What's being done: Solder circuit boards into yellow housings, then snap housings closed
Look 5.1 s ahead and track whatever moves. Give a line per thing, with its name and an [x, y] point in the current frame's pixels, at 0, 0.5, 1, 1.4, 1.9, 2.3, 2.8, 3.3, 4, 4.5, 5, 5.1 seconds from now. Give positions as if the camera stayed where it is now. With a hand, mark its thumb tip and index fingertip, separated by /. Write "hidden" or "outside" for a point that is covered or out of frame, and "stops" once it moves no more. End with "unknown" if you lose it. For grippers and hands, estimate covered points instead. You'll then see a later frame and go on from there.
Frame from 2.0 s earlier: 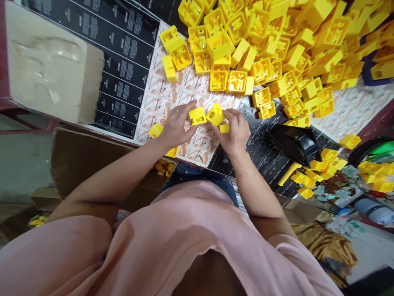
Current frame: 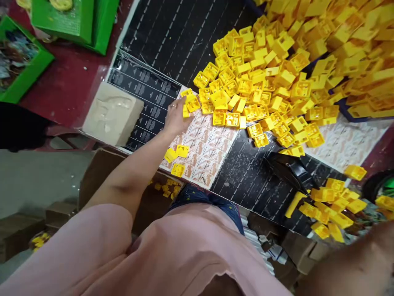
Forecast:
yellow plastic housing: [192, 104] [182, 129] [191, 136] [198, 138] [199, 137] [185, 142] [168, 154] hidden hidden hidden hidden hidden
yellow plastic housing: [219, 118] [203, 114] [211, 140] [217, 141] [217, 140] [201, 148] [196, 160] stops
yellow plastic housing: [187, 93] [187, 93] [187, 93] [187, 93] [187, 93] [187, 93] [191, 102] [202, 132] [207, 143] [194, 146] hidden hidden
yellow plastic housing: hidden [211, 108] [211, 108] [211, 108] [211, 108] [211, 108] [206, 108] [220, 137] [231, 144] [227, 149] [222, 156] [222, 156]
yellow plastic housing: [233, 120] [233, 120] [233, 120] [233, 120] [233, 120] [233, 120] [233, 120] [233, 120] [233, 120] [233, 120] [215, 137] [214, 139]
yellow plastic housing: hidden [233, 120] [233, 120] [233, 120] [233, 120] [233, 120] [233, 120] [233, 120] [233, 120] [233, 119] [229, 143] [229, 145]
left hand: [193, 119]/[185, 98] [183, 129]/[182, 120] [191, 135]/[191, 129] [198, 137]/[196, 132] [198, 135]/[195, 131] [189, 145]/[190, 138] [199, 115]/[192, 98] [203, 144]/[201, 127] [207, 151]/[207, 136] [210, 134]/[210, 115] [215, 131]/[217, 138] [214, 134]/[217, 140]

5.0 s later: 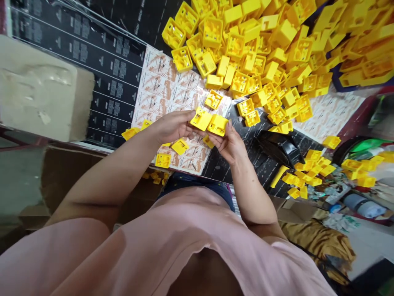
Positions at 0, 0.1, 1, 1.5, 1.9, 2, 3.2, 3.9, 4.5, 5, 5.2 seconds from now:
yellow plastic housing: [208, 141] [208, 141] [208, 141] [208, 141] [236, 136] [238, 137] [200, 138] hidden hidden hidden hidden
yellow plastic housing: [201, 119] [200, 123] [204, 134] [155, 126] hidden hidden hidden hidden hidden hidden hidden
yellow plastic housing: [217, 125] [217, 127] [223, 132] [176, 129] hidden hidden hidden hidden hidden hidden hidden
yellow plastic housing: [213, 100] [213, 100] [213, 100] [213, 100] [216, 103] [213, 106] [180, 132] hidden hidden hidden hidden
yellow plastic housing: [245, 108] [245, 108] [245, 108] [245, 108] [245, 108] [245, 108] [245, 108] [221, 118] [217, 127] [218, 134] [219, 136]
yellow plastic housing: [252, 118] [252, 118] [252, 118] [252, 118] [252, 118] [252, 118] [252, 118] [231, 136] [243, 141] [242, 142] [239, 142]
left hand: [199, 112]/[203, 121] [199, 117]/[203, 123] [205, 140]/[209, 137] [171, 121]/[171, 109] [219, 112]/[214, 93] [216, 112]/[215, 103] [180, 129]/[184, 130] [215, 130]/[222, 126] [219, 114]/[227, 121] [217, 121]/[224, 127] [222, 126]/[223, 129]
right hand: [223, 119]/[216, 119] [223, 122]/[216, 121] [225, 129]/[221, 123] [186, 152]/[186, 139] [226, 139]/[243, 124] [227, 141]/[242, 126] [194, 148]/[199, 127] [226, 138]/[227, 126] [250, 135]/[231, 126] [250, 139]/[239, 131] [247, 139]/[237, 130]

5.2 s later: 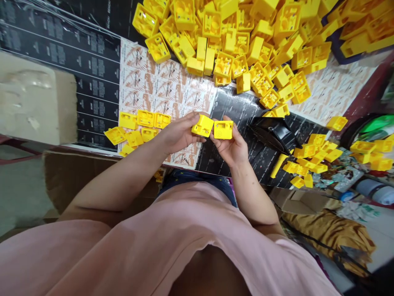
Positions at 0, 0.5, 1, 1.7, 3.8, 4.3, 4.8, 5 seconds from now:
yellow plastic housing: [203, 126] [196, 128] [191, 128] [171, 143] hidden hidden hidden hidden
yellow plastic housing: [223, 130] [214, 131] [210, 134] hidden hidden hidden hidden hidden
left hand: [204, 114]/[206, 118] [196, 115]/[199, 119] [191, 121]/[193, 118] [117, 125]/[119, 111] unknown
right hand: [232, 126]/[223, 119] [222, 129]/[218, 120] [216, 132]/[211, 122] [246, 160]/[277, 137] unknown

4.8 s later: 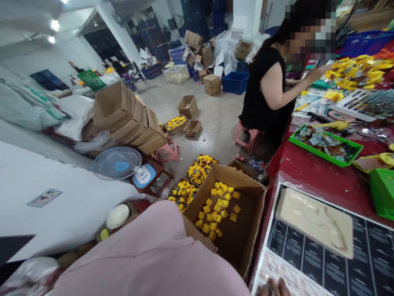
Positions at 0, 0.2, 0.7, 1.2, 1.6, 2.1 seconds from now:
large open cardboard box: [223, 215] [223, 215] [229, 195] [229, 194] [228, 197] [229, 207]

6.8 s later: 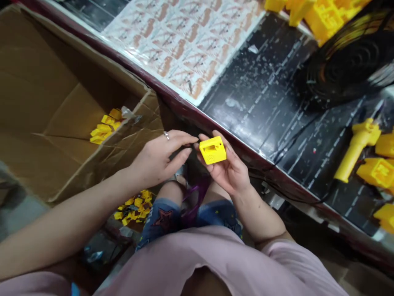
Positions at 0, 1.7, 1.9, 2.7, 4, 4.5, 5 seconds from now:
large open cardboard box: [71, 107] hidden [35, 96] [44, 96] stops
yellow soldering iron: [357, 148] [376, 142] [377, 141] [381, 137] stops
yellow plastic housing: hidden hidden hidden hidden [214, 54] [214, 47] outside
yellow plastic housing: hidden hidden hidden hidden [262, 43] [258, 54] outside
right hand: [221, 145]/[209, 133] outside/[376, 151] outside [328, 77]/[359, 41] [278, 8]/[254, 32] [269, 31]/[259, 28] outside

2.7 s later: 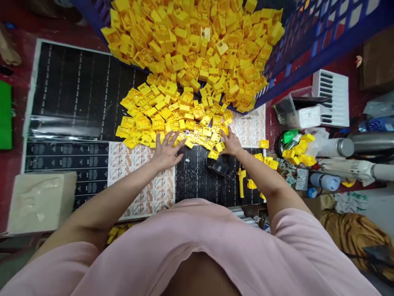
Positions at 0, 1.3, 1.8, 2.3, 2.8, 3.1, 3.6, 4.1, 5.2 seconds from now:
yellow plastic housing: hidden [167, 189] [167, 195] [175, 201] [167, 196] [158, 196] [147, 205] hidden hidden
yellow plastic housing: hidden [184, 175] [185, 184] [192, 187] [187, 185] [180, 188] [164, 193] stops
yellow plastic housing: hidden [147, 179] [147, 179] [147, 179] [147, 179] [147, 179] [147, 179] [148, 179] [157, 192]
yellow plastic housing: hidden [156, 171] [156, 171] [156, 171] [156, 171] [156, 171] [156, 171] [159, 171] [169, 181]
left hand: [181, 153]/[183, 140] [164, 194]/[170, 186] [174, 197]/[165, 190] [183, 207]/[170, 196] [172, 205]/[165, 187] [162, 203]/[159, 186] [148, 206]/[149, 199] [153, 186]/[151, 183] [151, 187]/[159, 187]
right hand: [217, 155]/[220, 131] [182, 172]/[177, 172] [184, 180]/[180, 180] [186, 182]/[184, 185] [183, 174]/[178, 185] [174, 178]/[171, 188] [156, 204]/[158, 188] [161, 176]/[162, 165] [172, 185]/[170, 175]

